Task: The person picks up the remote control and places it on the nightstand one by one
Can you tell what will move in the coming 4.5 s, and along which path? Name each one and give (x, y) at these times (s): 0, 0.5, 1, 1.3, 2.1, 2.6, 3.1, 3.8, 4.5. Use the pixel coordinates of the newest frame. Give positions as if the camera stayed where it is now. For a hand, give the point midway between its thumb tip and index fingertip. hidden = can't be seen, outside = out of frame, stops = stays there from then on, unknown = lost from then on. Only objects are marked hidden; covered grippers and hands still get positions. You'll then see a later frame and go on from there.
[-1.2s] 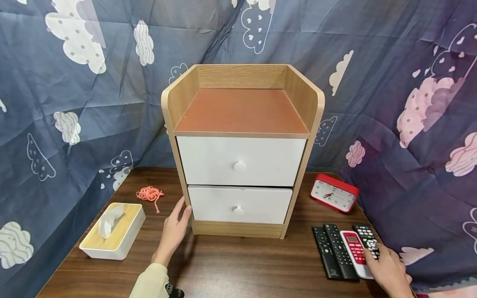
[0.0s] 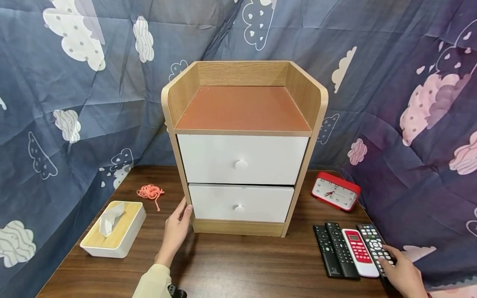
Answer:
black remote with white buttons: (379, 252) (380, 253) (378, 233) (365, 213) (284, 152) (228, 108) (198, 105) (197, 107) (195, 108)
right hand: (391, 252) (395, 250) (396, 232) (381, 213) (302, 153) (241, 104) (210, 99) (209, 102) (210, 104)

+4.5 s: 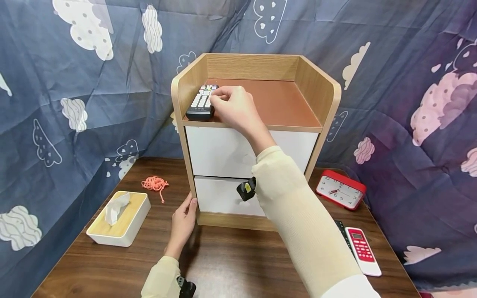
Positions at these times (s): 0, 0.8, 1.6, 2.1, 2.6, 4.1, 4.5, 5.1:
red and white remote: (362, 250) hidden (364, 246) (364, 248) (365, 249) (365, 208) (343, 185) (289, 130)
right hand: (220, 98) (305, 136) (370, 239) (376, 249) (377, 248) (381, 211) (366, 190) (309, 133)

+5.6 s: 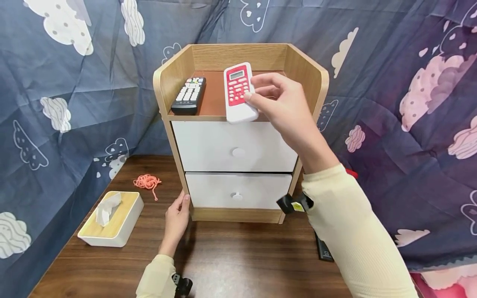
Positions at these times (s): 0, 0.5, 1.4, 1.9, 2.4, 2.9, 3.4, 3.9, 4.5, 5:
red and white remote: (240, 93) (217, 92) (213, 98) stops
long black remote: (336, 232) (336, 232) (336, 232) (336, 232) (336, 232) (336, 232) (334, 231) (334, 232) (335, 233) (339, 219)
right hand: (255, 90) (229, 85) (227, 97) (247, 93) (326, 134) (345, 202) (348, 230) (350, 233) (348, 233) (353, 218)

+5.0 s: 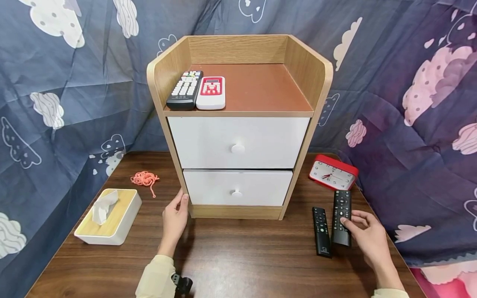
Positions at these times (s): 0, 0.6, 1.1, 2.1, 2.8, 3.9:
long black remote: (341, 217) (350, 179) (310, 123) (239, 84) (236, 90) (237, 90)
right hand: (354, 215) (365, 179) (325, 121) (247, 78) (249, 85) (329, 142)

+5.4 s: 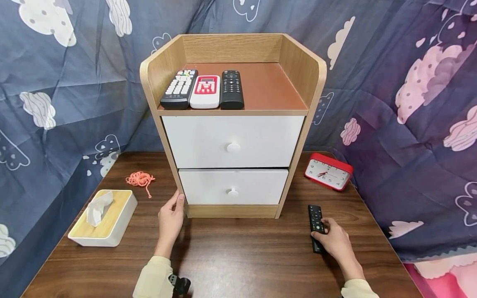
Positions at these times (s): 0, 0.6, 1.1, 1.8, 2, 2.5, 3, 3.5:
slim black remote with green button: (317, 228) (316, 228) (317, 220) (336, 173) (328, 156) (277, 96) (258, 86) (255, 90)
right hand: (326, 226) (326, 225) (327, 217) (350, 173) (343, 156) (288, 90) (267, 79) (263, 87)

